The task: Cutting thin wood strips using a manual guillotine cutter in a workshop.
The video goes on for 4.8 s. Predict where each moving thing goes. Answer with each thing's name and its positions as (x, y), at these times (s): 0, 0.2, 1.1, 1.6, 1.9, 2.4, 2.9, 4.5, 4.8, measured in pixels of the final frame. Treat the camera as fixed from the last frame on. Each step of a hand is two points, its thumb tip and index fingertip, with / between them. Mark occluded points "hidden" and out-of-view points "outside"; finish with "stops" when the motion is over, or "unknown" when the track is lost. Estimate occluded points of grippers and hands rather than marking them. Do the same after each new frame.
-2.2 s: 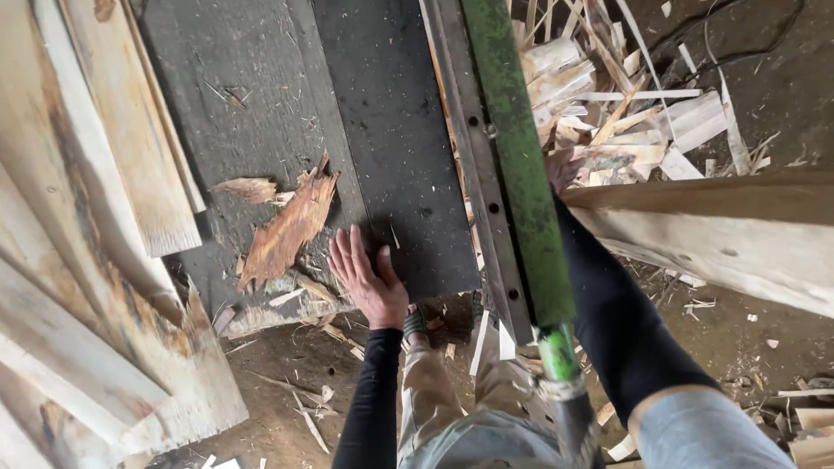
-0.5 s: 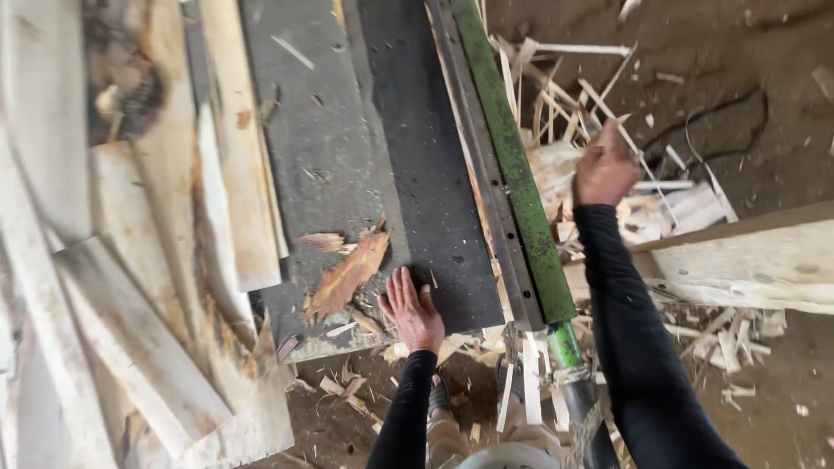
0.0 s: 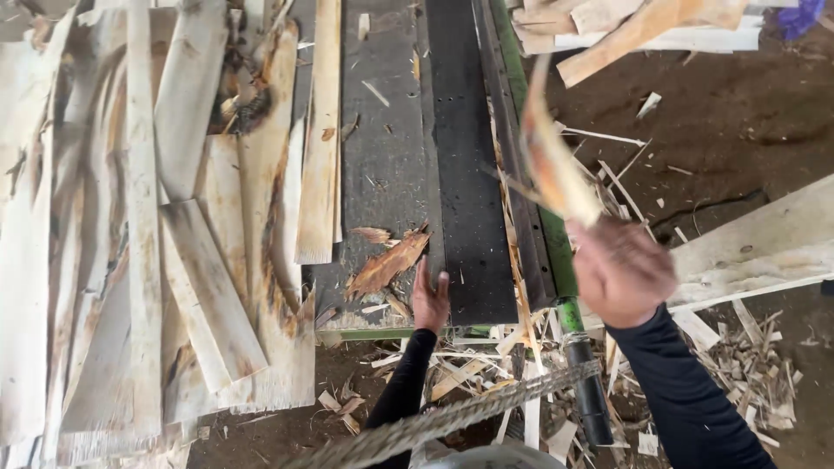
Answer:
green guillotine blade arm: (534, 195) (534, 195) (534, 195) (534, 195) (594, 216) (582, 245) (578, 232) (553, 196) (563, 178)
short wood strip with dark bark: (554, 156) (425, 183) (446, 256) (439, 274) (429, 262) (539, 237) (559, 229) hidden hidden
long pale wood strip with brown edge: (321, 124) (321, 124) (321, 124) (321, 124) (321, 124) (321, 124) (321, 124) (321, 124) (346, 101)
left hand: (443, 273)/(423, 255) (381, 255)/(409, 240) (481, 307)/(479, 302) (326, 243)/(336, 236) (326, 279)/(320, 268) (443, 249)/(448, 249) (481, 232)/(483, 235) (337, 240)/(320, 230) (365, 227)/(335, 211)
right hand: (594, 237)/(589, 223) (522, 320)/(510, 312) (552, 361)/(544, 348) (631, 336)/(619, 338) (627, 303)/(600, 307) (604, 385)/(622, 349) (611, 386)/(626, 351) (591, 366)/(610, 353) (603, 375)/(622, 344)

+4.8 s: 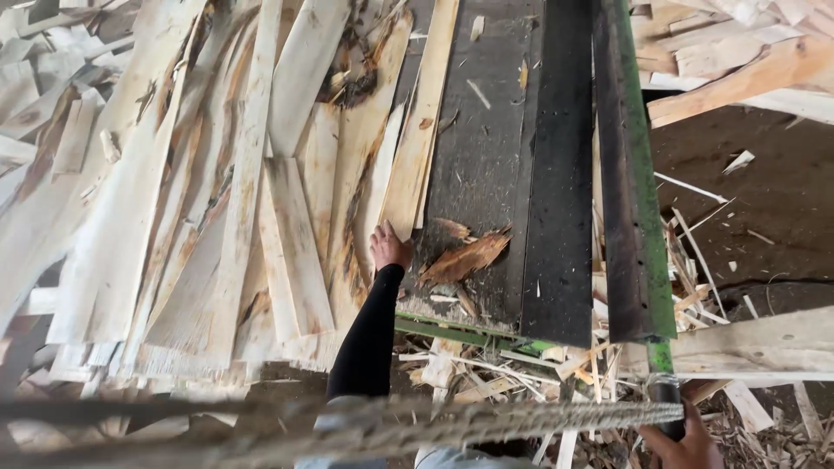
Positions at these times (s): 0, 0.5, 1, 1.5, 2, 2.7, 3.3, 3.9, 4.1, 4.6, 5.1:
green guillotine blade arm: (636, 215) (633, 214) (630, 213) (635, 210) (643, 219) (643, 222) (658, 222) (654, 220) (655, 225) (645, 229) (617, 230)
long pale wood strip with brown edge: (421, 115) (421, 108) (445, 146) (448, 151) (559, 185) (570, 204) (580, 217) (578, 215) (582, 221) (590, 227) (578, 231)
left hand: (411, 238)/(384, 218) (402, 235)/(393, 236) (423, 293)/(433, 297) (456, 268)/(451, 253) (522, 318)/(518, 297) (545, 347)/(531, 312) (548, 395)/(544, 384) (565, 383)/(573, 377) (572, 401)/(561, 365) (572, 383)/(548, 346) (568, 384)/(548, 350)

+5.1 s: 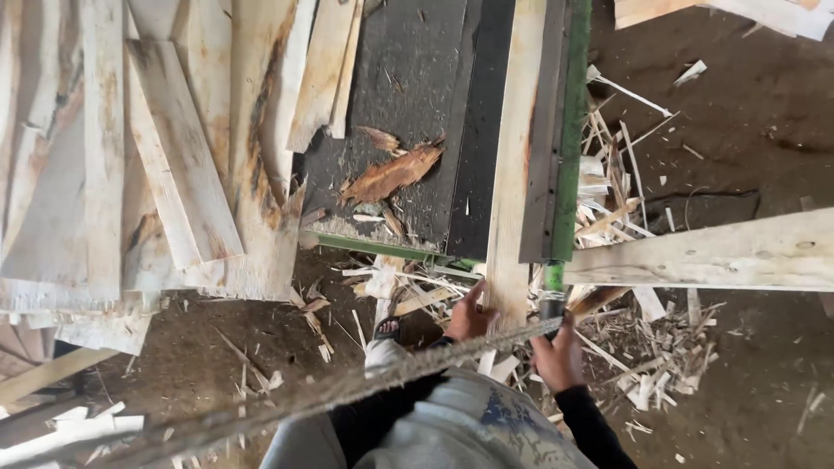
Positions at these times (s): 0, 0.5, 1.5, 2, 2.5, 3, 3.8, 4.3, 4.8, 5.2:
green guillotine blade arm: (558, 156) (565, 163) (558, 192) (558, 174) (561, 144) (578, 118) (575, 110) (574, 114) (573, 118) (572, 122)
long pale wood strip with brown edge: (516, 156) (517, 144) (506, 172) (487, 146) (482, 110) (385, 130) (104, 63) stops
long pale wood strip with knot: (321, 68) (321, 68) (321, 68) (321, 68) (321, 68) (321, 68) (321, 68) outside (422, 44) (466, 110)
left hand: (496, 312)/(481, 279) (500, 260)/(488, 227) (492, 247)/(482, 209) (464, 252)/(457, 222) (461, 243)/(465, 237) (399, 255)/(402, 243) (309, 164)/(279, 147) (304, 147)/(300, 140) (401, 277)/(404, 241) (445, 255)/(440, 249)
right hand: (535, 331)/(554, 311) (546, 337)/(561, 315) (533, 341)/(557, 313) (536, 337)/(559, 311) (540, 335)/(559, 321) (554, 328)/(573, 319) (582, 333)/(592, 321) unknown

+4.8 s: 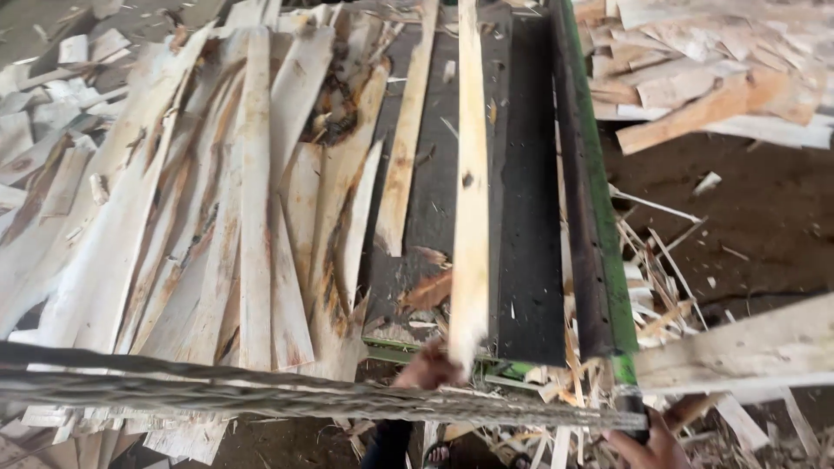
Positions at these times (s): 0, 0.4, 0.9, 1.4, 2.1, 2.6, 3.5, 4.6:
long pale wood strip with knot: (472, 176) (504, 220) (492, 232) (513, 241) (503, 257) (537, 282) (503, 259) (530, 239)
left hand: (459, 365)/(458, 331) (494, 348)/(489, 343) (459, 360)/(456, 342) (469, 366)/(472, 347) (487, 393)/(475, 374) (494, 420)/(490, 392) (501, 393)/(502, 380) (513, 376)/(507, 353)

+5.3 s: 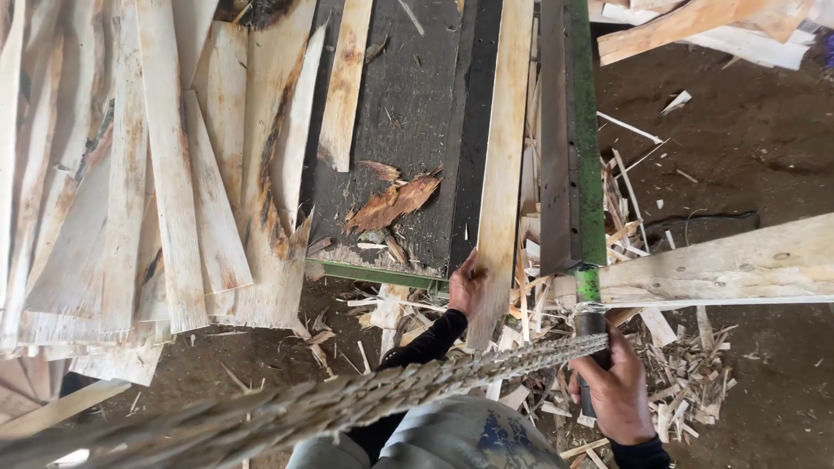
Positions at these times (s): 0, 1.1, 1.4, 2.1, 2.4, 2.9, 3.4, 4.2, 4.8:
green guillotine blade arm: (573, 169) (556, 179) (553, 185) (557, 187) (542, 198) (557, 150) (560, 155) (565, 211) (585, 194)
long pale wood strip with knot: (504, 163) (503, 177) (503, 173) (506, 170) (503, 177) (454, 150) (449, 136) (343, 152) (292, 195)
left hand: (483, 277)/(475, 251) (483, 281)/(476, 259) (486, 258)/(478, 238) (491, 245)/(483, 222) (486, 243)/(479, 222) (406, 281)/(395, 261) (428, 251)/(400, 229) (401, 197)/(389, 188) (403, 209)/(387, 202)
right hand: (574, 354)/(577, 325) (552, 355)/(567, 327) (553, 352)/(566, 325) (542, 350)/(559, 332) (519, 348)/(542, 325) (539, 337)/(559, 320) (555, 349)/(570, 333) (561, 355)/(574, 338) (590, 356)/(594, 332)

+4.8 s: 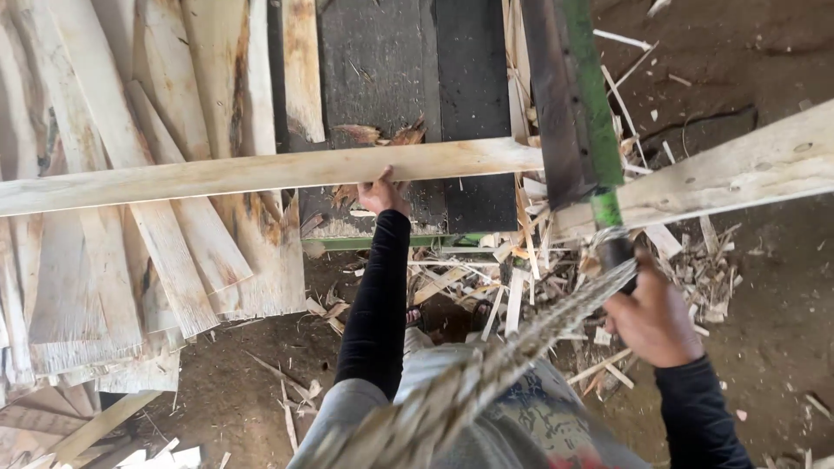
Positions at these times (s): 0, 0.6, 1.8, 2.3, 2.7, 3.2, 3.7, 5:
green guillotine blade arm: (576, 124) (543, 125) (563, 126) stops
long pale wood strip with knot: (267, 173) (239, 157) (371, 90) (302, 123) (279, 172) (264, 180) (182, 248) (128, 257)
left hand: (387, 170)/(369, 165) (386, 170)/(373, 163) (358, 268)/(333, 238) (200, 288)/(220, 268) (276, 220)/(298, 212) (247, 218)/(248, 209) (73, 358)/(62, 343) (182, 255)/(164, 244)
right hand: (596, 292)/(598, 268) (555, 292)/(570, 272) unknown

